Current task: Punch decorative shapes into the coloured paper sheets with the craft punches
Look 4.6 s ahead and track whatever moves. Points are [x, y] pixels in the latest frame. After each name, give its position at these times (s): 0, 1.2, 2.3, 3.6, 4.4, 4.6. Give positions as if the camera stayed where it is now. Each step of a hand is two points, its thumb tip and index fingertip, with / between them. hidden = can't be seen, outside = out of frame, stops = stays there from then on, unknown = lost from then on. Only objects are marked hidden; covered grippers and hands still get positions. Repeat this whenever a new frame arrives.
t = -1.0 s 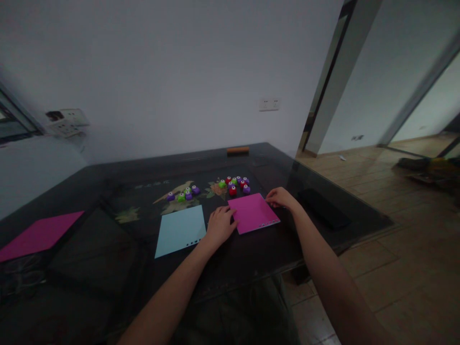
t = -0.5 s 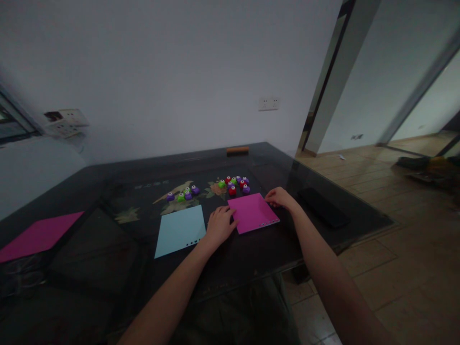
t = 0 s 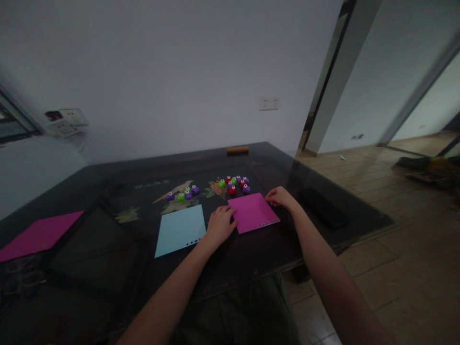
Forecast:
light blue paper sheet: [181, 229] [181, 229] [181, 227] [181, 221] [191, 195] [203, 198]
left hand: [238, 219]/[236, 210] [173, 213]/[176, 209] unknown
right hand: [266, 200]/[266, 201] [216, 201]/[215, 201] [196, 215]/[194, 204] [196, 205]/[198, 204] [205, 199]/[207, 199] [217, 202]/[217, 202]

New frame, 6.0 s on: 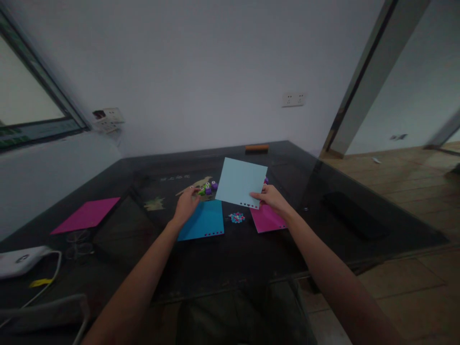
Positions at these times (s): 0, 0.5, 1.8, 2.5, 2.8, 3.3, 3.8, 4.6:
light blue paper sheet: [241, 182] [243, 179] [243, 178] [249, 174] [250, 172] [249, 172] [247, 172] [243, 174]
green craft punch: [202, 191] [202, 191] [206, 186] [226, 191] [230, 192] stops
left hand: [200, 195]/[201, 191] [202, 195]/[202, 188] [211, 187]/[208, 183] [222, 189]/[226, 187] [229, 194]/[232, 192] [231, 196]/[232, 192] [230, 195]/[230, 192] [234, 196]/[232, 196]

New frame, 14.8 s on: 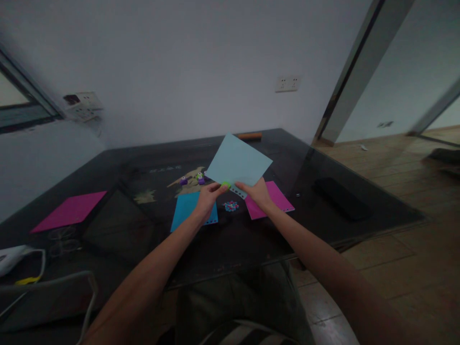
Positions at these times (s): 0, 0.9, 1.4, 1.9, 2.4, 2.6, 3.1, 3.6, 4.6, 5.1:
light blue paper sheet: [238, 164] [242, 161] [242, 159] [243, 160] [238, 172] [236, 174] [236, 173] [246, 159] [282, 153] [283, 150]
green craft punch: [226, 185] [228, 184] [227, 197] [225, 201] [221, 197] [221, 197] [221, 197] [226, 193] [257, 173] hidden
left hand: [229, 186]/[229, 187] [231, 188]/[230, 186] [229, 204]/[234, 191] [222, 207]/[233, 192] [219, 202]/[228, 191] [219, 202]/[227, 191] [220, 201]/[226, 190] [227, 197]/[230, 189] [258, 176]/[255, 175] unknown
right hand: [237, 182]/[241, 169] [239, 180]/[245, 168] [241, 179]/[246, 167] [241, 178]/[246, 167] [242, 182]/[240, 182] [241, 183]/[238, 184] [240, 184]/[237, 184] [250, 172]/[251, 169] [283, 165]/[284, 163] [286, 163]/[285, 162]

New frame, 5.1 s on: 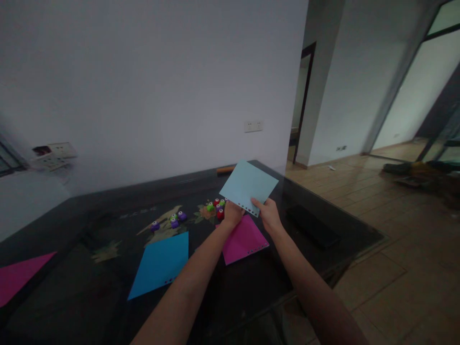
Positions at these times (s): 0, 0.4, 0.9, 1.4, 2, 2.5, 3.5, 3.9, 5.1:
light blue paper sheet: [249, 186] [249, 186] [229, 205] [221, 214] [229, 215] [237, 230] [240, 237] stops
right hand: [252, 199]/[253, 196] [252, 199]/[253, 196] [238, 214]/[238, 212] [238, 213]/[239, 211] [246, 208]/[248, 205] [251, 220]/[252, 217] [254, 221]/[255, 220] [254, 222]/[254, 219] [255, 216]/[253, 217]

